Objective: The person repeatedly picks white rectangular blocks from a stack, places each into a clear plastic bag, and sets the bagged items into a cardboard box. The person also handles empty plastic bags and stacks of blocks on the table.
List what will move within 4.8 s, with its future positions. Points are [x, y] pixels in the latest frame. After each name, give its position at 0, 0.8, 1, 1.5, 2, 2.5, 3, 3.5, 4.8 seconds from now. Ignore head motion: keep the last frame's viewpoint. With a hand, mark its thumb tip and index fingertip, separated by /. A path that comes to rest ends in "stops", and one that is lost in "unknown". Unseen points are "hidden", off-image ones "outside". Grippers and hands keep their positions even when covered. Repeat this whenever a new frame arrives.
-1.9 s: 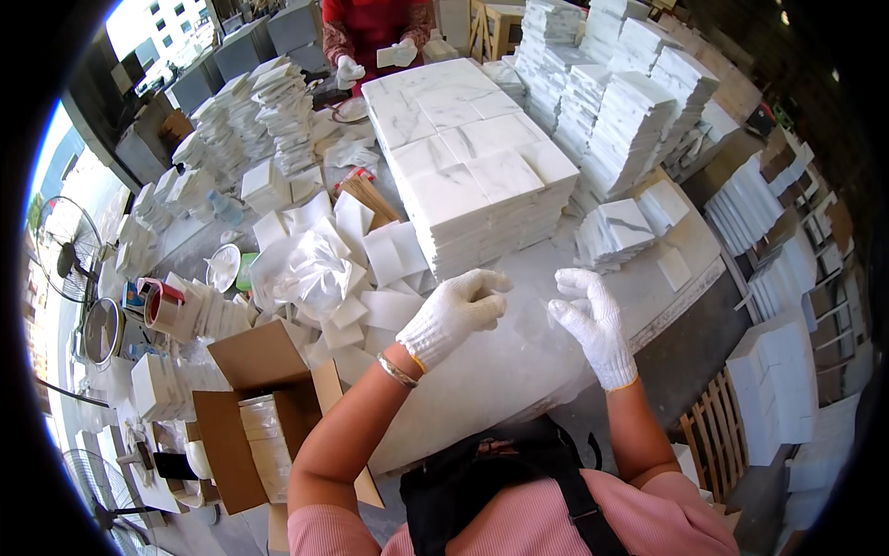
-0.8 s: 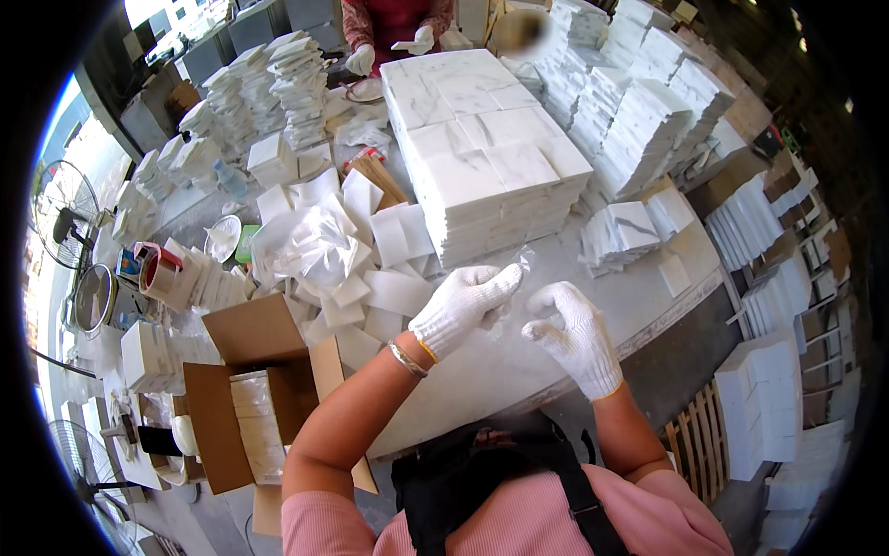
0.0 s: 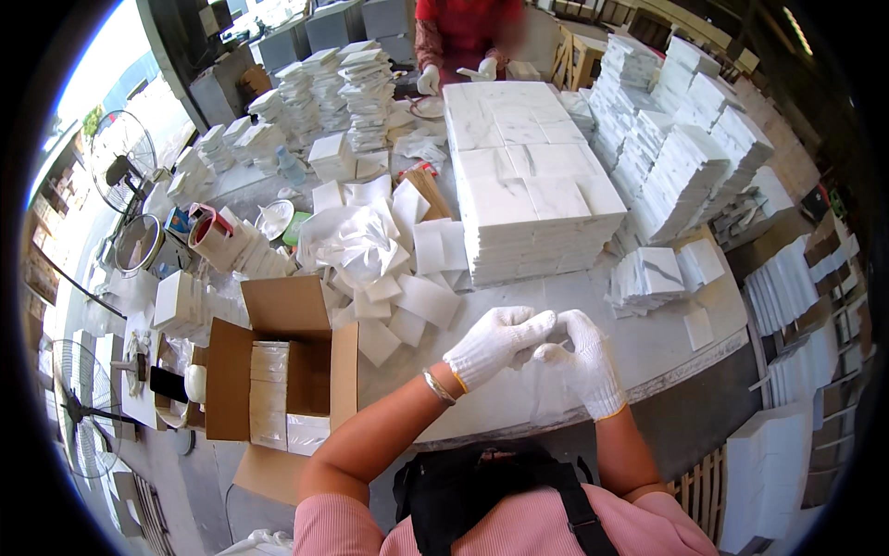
clear plastic bag: [545, 361] [573, 367] [586, 380] [590, 398] [568, 388] [592, 385] [590, 392] [585, 393] [592, 397]
left hand: [548, 314]/[541, 342] [565, 331]/[551, 364] [584, 347]/[560, 378] [585, 393]/[573, 388] [555, 378]/[546, 381] [566, 371]/[563, 374] [571, 376]/[574, 375] [561, 379]/[562, 388] [555, 379]/[556, 388]
right hand: [530, 350]/[549, 331] [589, 353]/[588, 348] [595, 351]/[601, 325] [591, 357]/[586, 363] [593, 365]/[590, 366] [640, 338]/[619, 363] [630, 365]/[608, 358] [611, 370]/[607, 368] [611, 377]/[607, 385]

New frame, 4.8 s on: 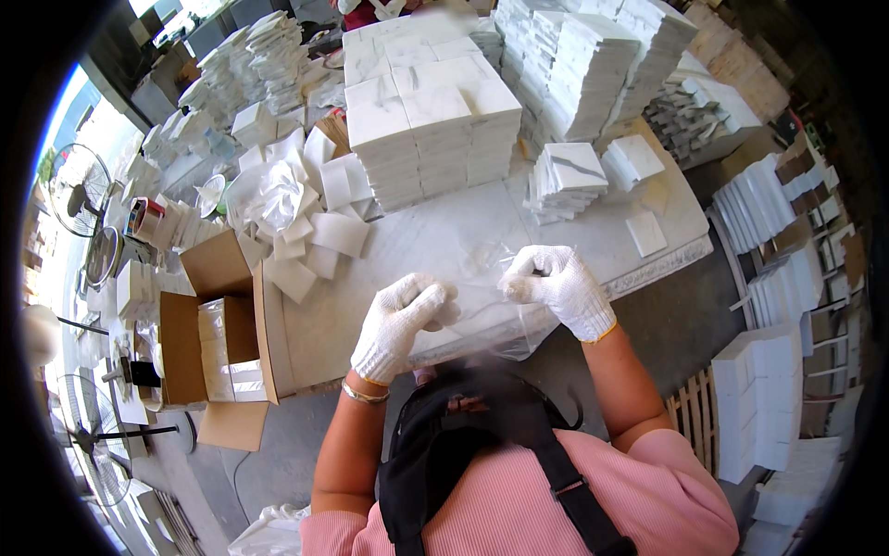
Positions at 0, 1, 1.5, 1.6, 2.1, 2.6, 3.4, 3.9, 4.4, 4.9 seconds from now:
clear plastic bag: [489, 303] [496, 254] [501, 247] [499, 250] [513, 285] [495, 278] [514, 273] [524, 302] [537, 312] [504, 312]
left hand: [438, 284]/[449, 297] [403, 265]/[412, 276] [428, 291]/[426, 282] [445, 292]/[438, 278] [487, 292]/[478, 275] [457, 279]/[462, 284] [470, 277]/[475, 281] [476, 291]/[500, 294] [477, 280]/[507, 267] [467, 278]/[463, 280]
right hand: [503, 277]/[508, 288] [514, 239]/[512, 269] [475, 265]/[482, 271] [475, 265]/[489, 280] [505, 240]/[500, 300] [530, 250]/[511, 293] [505, 286]/[511, 286] [530, 300]/[521, 292] [542, 282]/[528, 305] [540, 290]/[531, 299]

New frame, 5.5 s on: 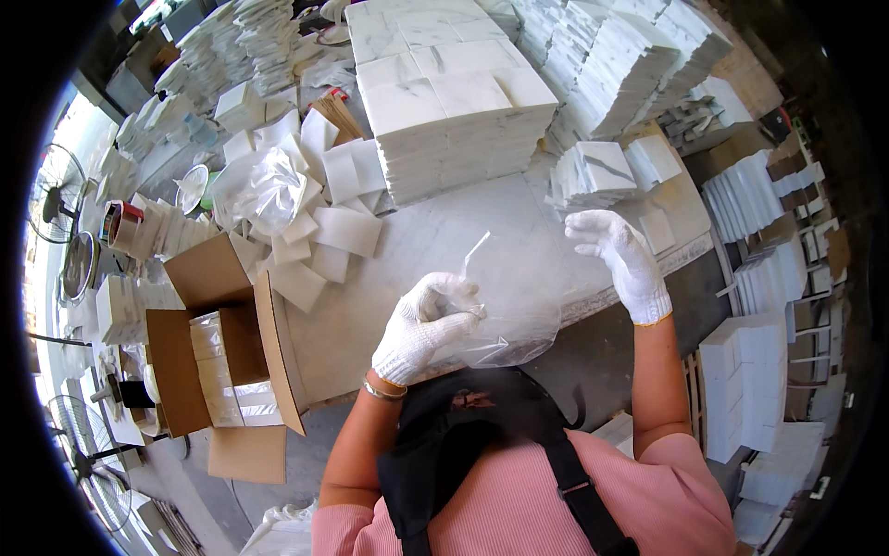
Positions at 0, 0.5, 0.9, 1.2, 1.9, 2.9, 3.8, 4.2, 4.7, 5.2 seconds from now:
clear plastic bag: [507, 309] [484, 323] [476, 323] [475, 315] [461, 293] [448, 276] [432, 267] [439, 279] stops
left hand: [473, 319]/[466, 286] [450, 331]/[458, 295] [446, 310]/[455, 288] [445, 305]/[454, 289] [427, 280]/[439, 278] [401, 265]/[410, 285] [406, 284]/[381, 256] [408, 291]/[397, 270] [426, 298]/[413, 277] [409, 285]/[403, 284]
right hand: [620, 226]/[578, 219] [499, 289]/[502, 288] [491, 299]/[497, 292] [485, 303]/[501, 301] [455, 257]/[459, 269] [438, 227]/[453, 248] [428, 275]/[441, 262] [434, 277]/[431, 272] [426, 286]/[431, 275] [448, 235]/[437, 265]

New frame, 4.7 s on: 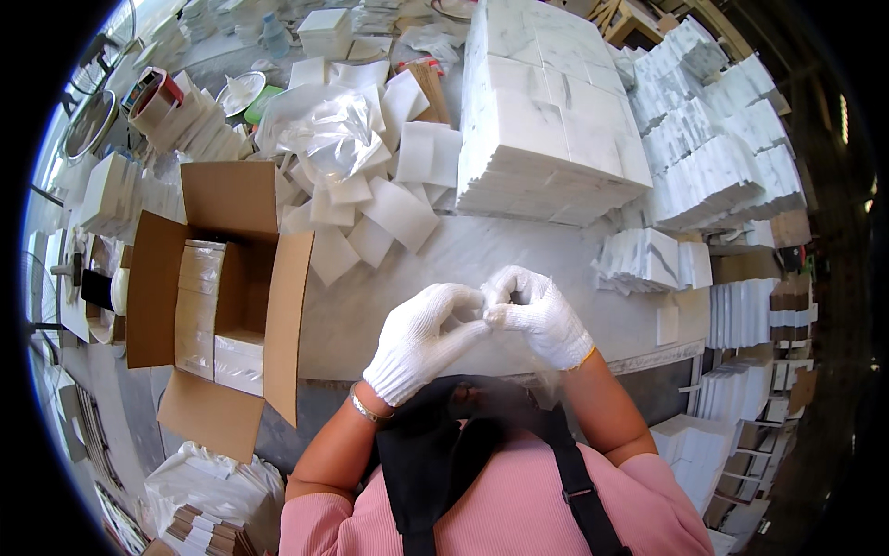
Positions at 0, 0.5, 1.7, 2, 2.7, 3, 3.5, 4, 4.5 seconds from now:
clear plastic bag: [503, 327] [506, 322] [504, 297] [504, 311] [509, 318] [513, 333] [503, 323] [505, 326] [520, 326]
left hand: [479, 328]/[472, 301] [467, 309]/[458, 304] [502, 341]/[494, 325] [502, 337]/[496, 322] [493, 327]/[484, 316] [506, 321]/[497, 312] [490, 314]/[485, 306] [490, 314]/[477, 261] [513, 286]/[500, 289]
right hand: [487, 317]/[495, 308] [532, 279]/[502, 300] [528, 287]/[511, 294] [515, 297]/[508, 277] [521, 292]/[520, 312] [530, 297]/[513, 315] [507, 318]/[502, 307] [528, 322]/[520, 305] [566, 338]/[558, 302]

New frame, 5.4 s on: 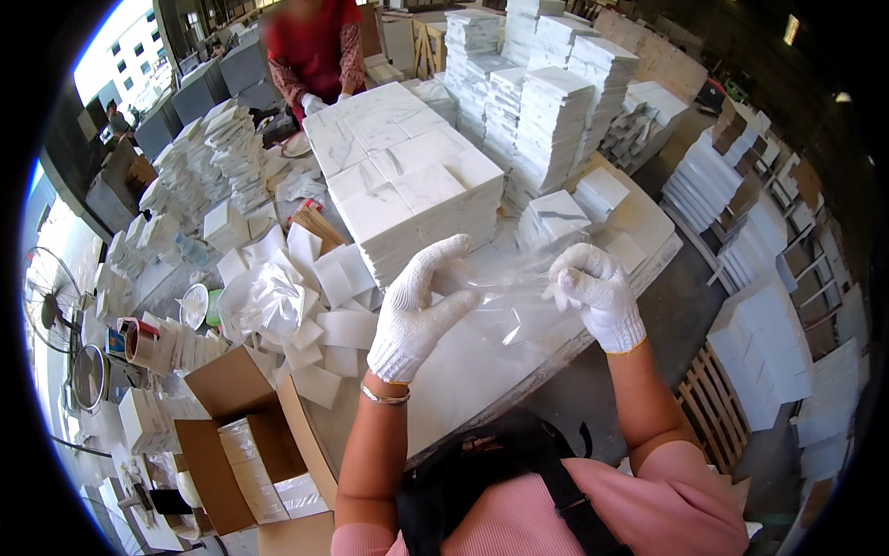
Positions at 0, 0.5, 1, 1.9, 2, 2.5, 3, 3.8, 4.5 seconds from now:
clear plastic bag: [511, 295] [598, 275] [659, 321] [728, 334] [716, 340] [611, 410] [549, 414] hidden hidden
left hand: [474, 300]/[460, 244] [568, 314]/[562, 222] [649, 297]/[642, 286] [650, 337]/[650, 327] [636, 343]/[633, 334] [564, 437]/[557, 434] [517, 441]/[510, 438] [487, 443]/[477, 433] [490, 432]/[480, 432]
right hand: [558, 275]/[556, 277] [637, 283]/[624, 278] [685, 346]/[737, 205] [777, 306]/[780, 283] [769, 309]/[775, 287] [642, 420]/[658, 397] [546, 410]/[551, 396] [458, 383]/[461, 360] [451, 367]/[442, 352]

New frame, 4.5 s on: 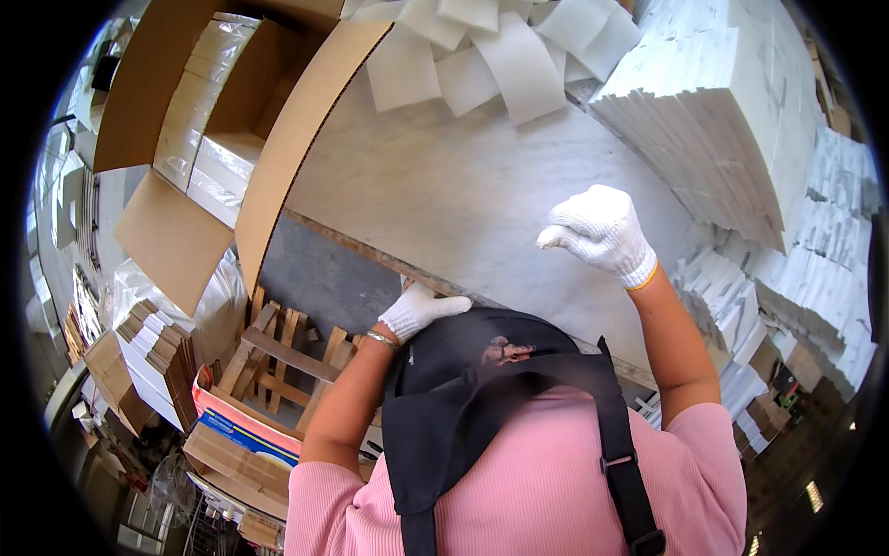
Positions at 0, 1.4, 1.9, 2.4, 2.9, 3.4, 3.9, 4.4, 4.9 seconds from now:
white marble block: [674, 63] [674, 63] [674, 63] [674, 63] [674, 63] [674, 63] [698, 117] [627, 244] [520, 249]
left hand: [466, 303]/[455, 280] [567, 259]/[566, 213] [564, 183]/[553, 187] [561, 144]/[548, 132] [553, 152]/[549, 139] [558, 156]/[554, 145] [556, 160]/[551, 148] [560, 152]/[555, 141] [562, 147]/[552, 137]
right hand: [544, 246]/[558, 226] [560, 252]/[567, 228] [594, 236]/[599, 215] [598, 190]/[612, 175] [532, 243]/[537, 217] [818, 126]/[816, 96] [708, 146]/[727, 42] [632, 294]/[670, 161] [517, 281]/[531, 212]

